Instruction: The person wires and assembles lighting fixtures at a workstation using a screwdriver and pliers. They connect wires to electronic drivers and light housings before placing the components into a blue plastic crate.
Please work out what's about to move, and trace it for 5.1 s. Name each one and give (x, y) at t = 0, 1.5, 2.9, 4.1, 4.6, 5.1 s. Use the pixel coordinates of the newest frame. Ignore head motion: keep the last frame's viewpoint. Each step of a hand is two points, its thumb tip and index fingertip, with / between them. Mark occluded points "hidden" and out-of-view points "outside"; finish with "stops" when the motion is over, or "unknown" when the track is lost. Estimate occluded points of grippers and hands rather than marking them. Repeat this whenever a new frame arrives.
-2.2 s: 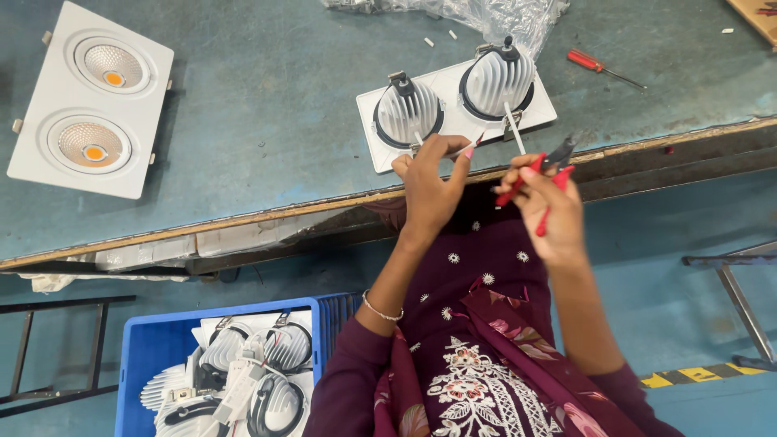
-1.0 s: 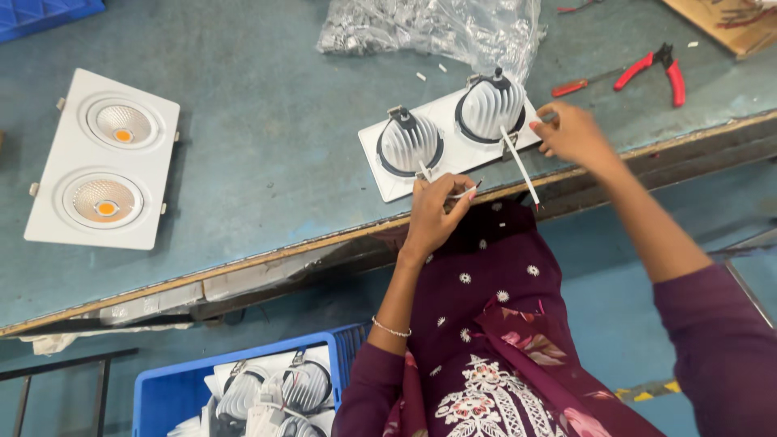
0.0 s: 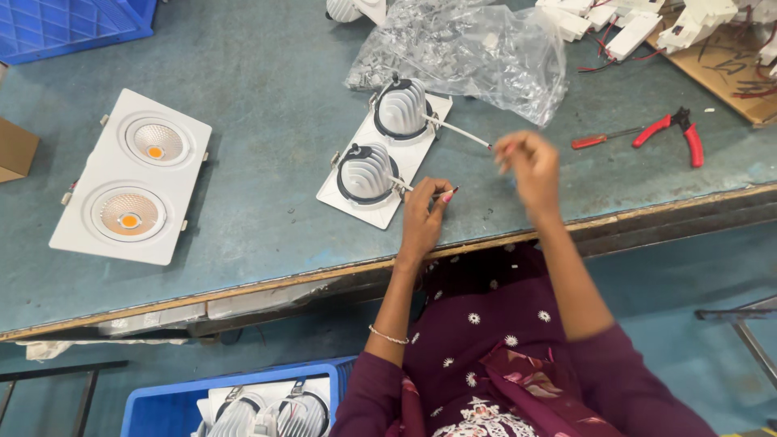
white twin downlight fixture with cables: (384, 151) (389, 157) (389, 158) (393, 155) (398, 161) (402, 159)
left hand: (452, 193)/(449, 191) (462, 202)/(458, 196) (461, 200)/(457, 196) (463, 209)/(459, 207) (468, 213)/(463, 211) (473, 213)/(467, 209)
right hand: (510, 147)/(502, 149) (473, 196)/(470, 196) (472, 198)/(467, 195) (475, 202)/(471, 200) (485, 200)/(478, 201) (481, 204)/(476, 205)

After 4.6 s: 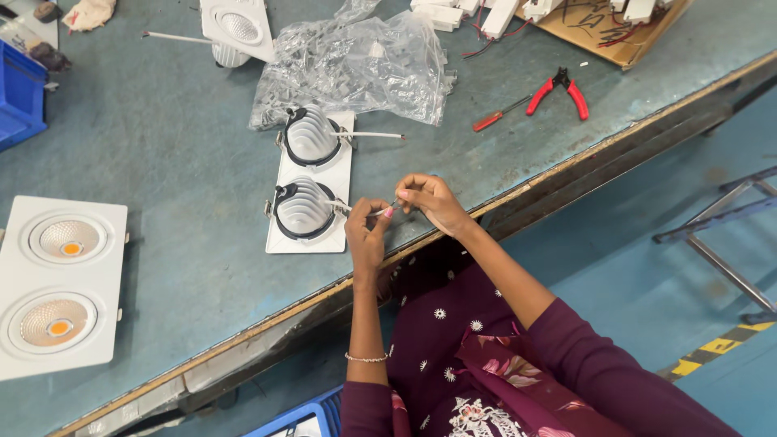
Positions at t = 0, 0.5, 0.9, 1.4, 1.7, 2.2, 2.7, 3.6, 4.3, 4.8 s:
white LED driver: hidden hidden hidden hidden hidden hidden hidden outside (446, 199) (426, 208)
right hand: (403, 193)/(398, 195) (401, 198)/(398, 199) (394, 208)/(394, 210) (400, 192)/(395, 199) (392, 214)/(385, 212) (393, 218)/(391, 216) (410, 193)/(410, 197) outside (458, 209)/(419, 197) (429, 225)/(418, 190)

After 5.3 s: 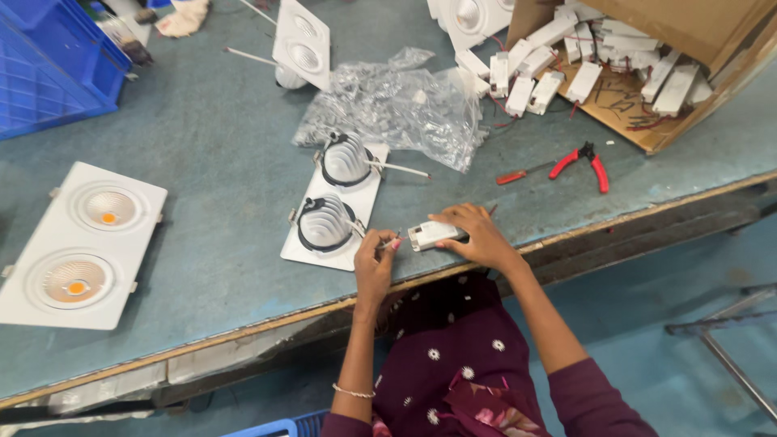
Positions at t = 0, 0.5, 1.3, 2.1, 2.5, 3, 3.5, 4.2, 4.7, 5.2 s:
white twin downlight fixture with cables: (336, 200) (335, 194) (334, 193) (344, 196) (343, 199) (344, 202) (343, 209) (344, 221) stops
red-handled screwdriver: (523, 174) (523, 174) (523, 174) (523, 174) (523, 174) (470, 219) (455, 240) (471, 216) (435, 219) (427, 220)
left hand: (397, 238)/(394, 235) (404, 237)/(403, 233) (407, 237)/(405, 233) stops
right hand: (438, 245)/(433, 215) (453, 188)/(446, 165) (436, 168)/(427, 148) (572, 172)/(560, 157) (522, 188)/(514, 170) (463, 223)/(463, 212) (438, 256)/(434, 231) (488, 181)/(484, 216) (445, 176)/(462, 211) (434, 180)/(455, 212)

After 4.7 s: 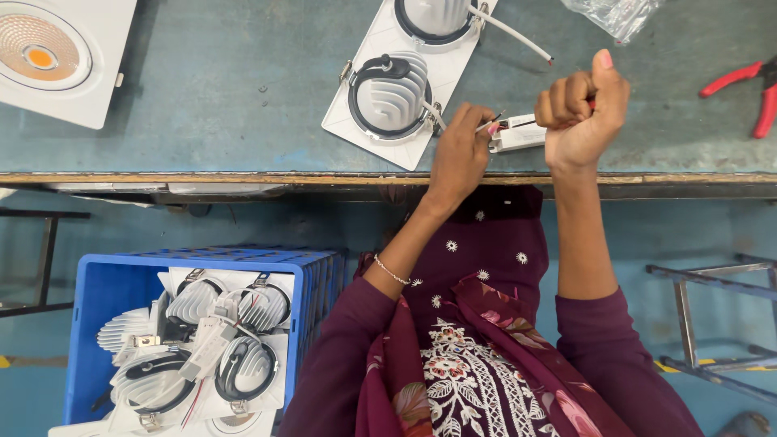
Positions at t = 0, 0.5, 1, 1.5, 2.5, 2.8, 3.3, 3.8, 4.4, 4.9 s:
red-handled screwdriver: (552, 117) (538, 110) (531, 109) (553, 122) (554, 130) (538, 135) (624, 131) (587, 122) hidden hidden
left hand: (494, 124)/(491, 118) (492, 128)/(490, 120) (493, 128)/(492, 119) (494, 133)/(490, 129) (491, 127)/(488, 121) (499, 130)/(496, 127) (498, 126)/(496, 117) (495, 134)/(496, 125) (501, 143)/(495, 135) (502, 139)/(492, 134)
right hand: (616, 57)/(596, 119) (594, 56)/(587, 116) (569, 54)/(572, 108) (550, 70)/(545, 120) (554, 63)/(555, 112) (546, 70)/(546, 114) (680, 75)/(645, 132) (626, 86)/(595, 129) (566, 91)/(547, 127) (561, 89)/(546, 118)

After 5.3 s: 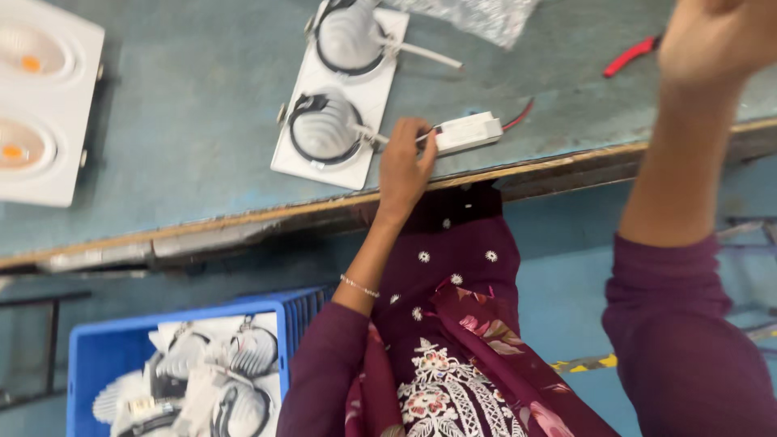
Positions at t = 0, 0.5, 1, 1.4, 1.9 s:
white twin downlight fixture with cables: (340, 89) (337, 75) (336, 79) (335, 96) (333, 110)
red-handled screwdriver: hidden (481, 81) (475, 108) (472, 125) (464, 132)
white LED driver: (466, 134) (466, 134) (443, 116) (444, 124) (443, 133)
left hand: (433, 133)/(424, 130) (427, 112)/(422, 107) (426, 117)/(421, 112) (424, 125)/(419, 119) (424, 130)/(422, 122)

